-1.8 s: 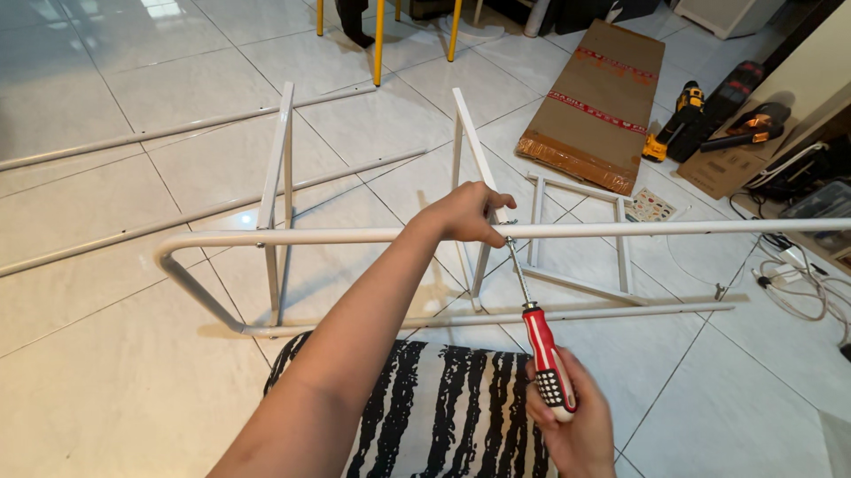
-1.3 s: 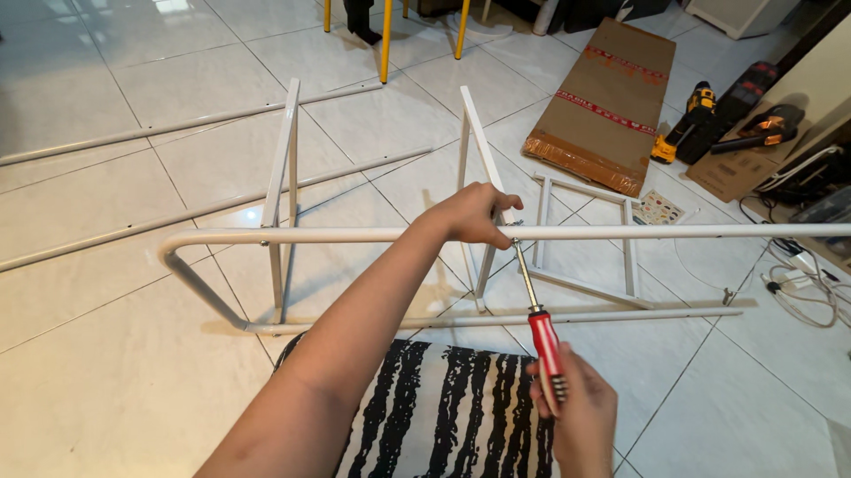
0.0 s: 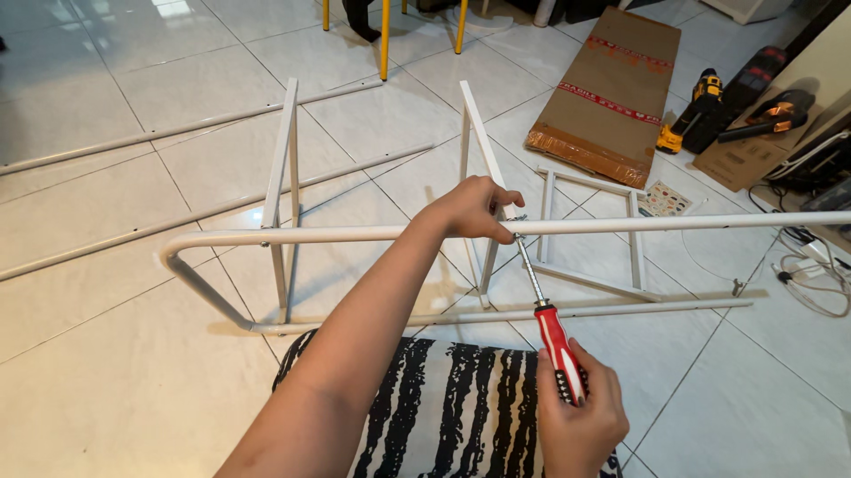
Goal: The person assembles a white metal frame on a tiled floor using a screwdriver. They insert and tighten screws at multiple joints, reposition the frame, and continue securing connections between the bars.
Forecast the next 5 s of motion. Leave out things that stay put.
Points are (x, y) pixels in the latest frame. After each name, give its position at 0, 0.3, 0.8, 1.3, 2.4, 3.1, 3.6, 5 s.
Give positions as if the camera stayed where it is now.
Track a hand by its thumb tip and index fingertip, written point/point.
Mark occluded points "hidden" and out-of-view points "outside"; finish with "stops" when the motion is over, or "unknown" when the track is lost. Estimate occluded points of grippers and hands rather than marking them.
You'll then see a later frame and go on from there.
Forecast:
right hand: (548, 353)/(576, 345) (578, 347)/(557, 335) (547, 345)/(568, 348) (550, 360)/(565, 347) (552, 355)/(577, 343) (547, 358)/(578, 342) (542, 371)/(578, 348) (576, 363)/(540, 352)

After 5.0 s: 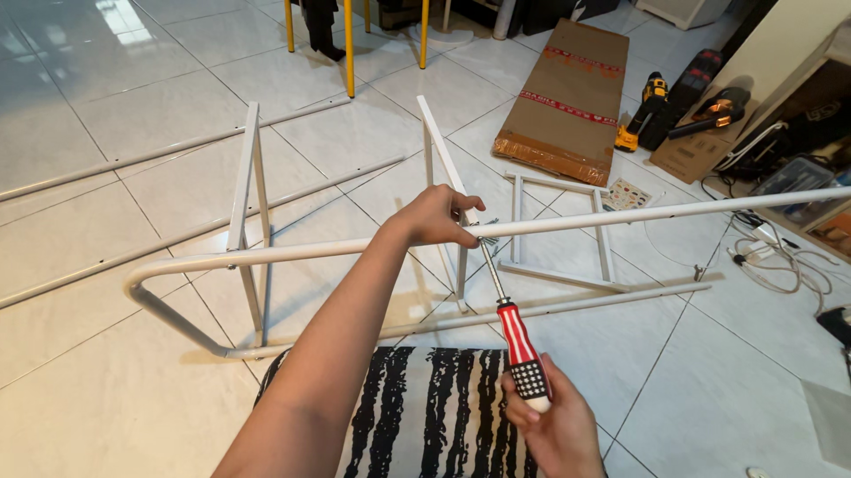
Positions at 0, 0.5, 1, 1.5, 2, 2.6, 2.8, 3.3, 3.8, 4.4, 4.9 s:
left hand: (472, 247)/(480, 213) (471, 246)/(478, 213) (471, 249)/(479, 214) (472, 246)/(479, 215) (473, 249)/(480, 215) (472, 248)/(479, 215) (473, 248)/(482, 215) (471, 249)/(479, 215) (471, 251)/(486, 210) (465, 253)/(496, 199) (460, 250)/(477, 214)
right hand: (547, 358)/(514, 351) (532, 343)/(546, 332) (518, 358)/(545, 337) (529, 347)/(543, 331) (534, 340)/(536, 332) (520, 352)/(539, 341) (539, 343)/(520, 342) (518, 343)/(543, 334) (518, 348)/(519, 343) (515, 343)/(531, 338) (505, 354)/(521, 336)

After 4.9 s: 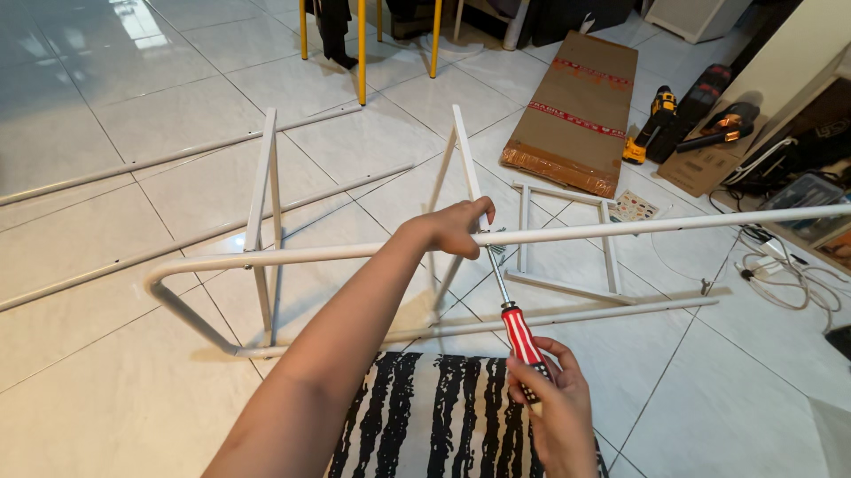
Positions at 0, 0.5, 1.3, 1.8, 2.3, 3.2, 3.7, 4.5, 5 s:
red and white screwdriver: (517, 328) (516, 328) (512, 328) (533, 335) (554, 244) (607, 207) (554, 202) (605, 383) (600, 361)
large white U-shaped metal frame with crossbars: (485, 239) (488, 237) (486, 239) (480, 237) (478, 238) (459, 246) (406, 241) (399, 257) (399, 257)
left hand: (472, 255)/(490, 220) (474, 253)/(488, 218) (486, 215)/(458, 184) (483, 216)/(469, 223) (485, 215)/(468, 224) (464, 218)/(457, 220) (493, 232)/(498, 223) (495, 287)/(497, 270) (516, 279)/(509, 272)
right hand: (516, 359)/(531, 342) (515, 351)/(535, 342) (509, 349)/(522, 340) (535, 352)/(534, 349) (553, 261)/(551, 255) (603, 220)/(603, 225) (557, 217)/(551, 221) (607, 377)/(622, 384) (599, 341)/(617, 329)

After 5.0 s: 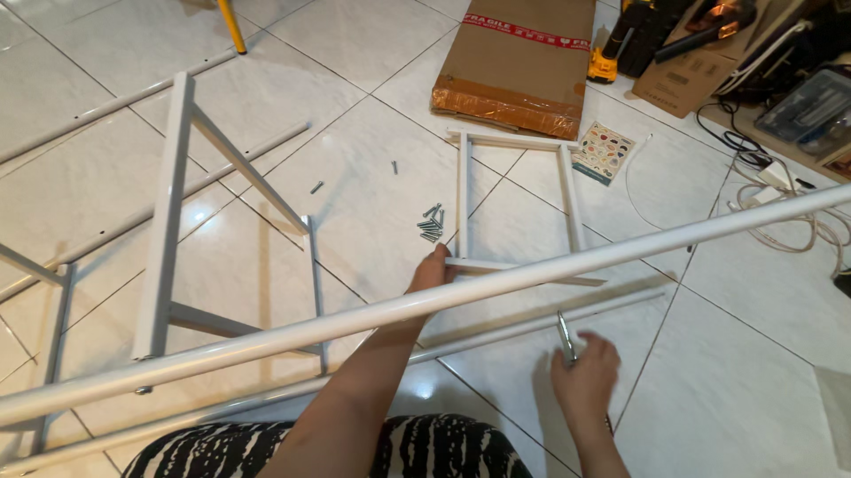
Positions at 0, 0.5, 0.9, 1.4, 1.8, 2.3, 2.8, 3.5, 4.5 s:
red and white screwdriver: (569, 348) (571, 360) (572, 371) (572, 371) (572, 371) (572, 371) (572, 371) (572, 371) hidden
large white U-shaped metal frame with crossbars: (146, 373) (146, 373) (146, 373) (130, 371) (78, 374) outside outside stops
small white rectangular metal frame: (519, 207) (510, 205) (523, 196) (553, 251) (545, 313) (426, 306) (380, 273) (171, 143) (251, 119)
left hand: (456, 267)/(447, 259) (483, 250)/(469, 240) (477, 321)/(477, 286) (541, 315)/(526, 271) (493, 309)/(454, 294) (347, 353)/(305, 339) (312, 239)/(308, 258) (330, 223)/(307, 169) (336, 262)/(339, 211)
right hand: (559, 350)/(582, 332) (498, 259)/(504, 245) (509, 235)/(515, 232) (557, 296)/(565, 287) (553, 359)/(562, 344) (438, 330)/(446, 318) (384, 274)/(394, 261) (387, 300)/(391, 268) (293, 111)/(285, 79)

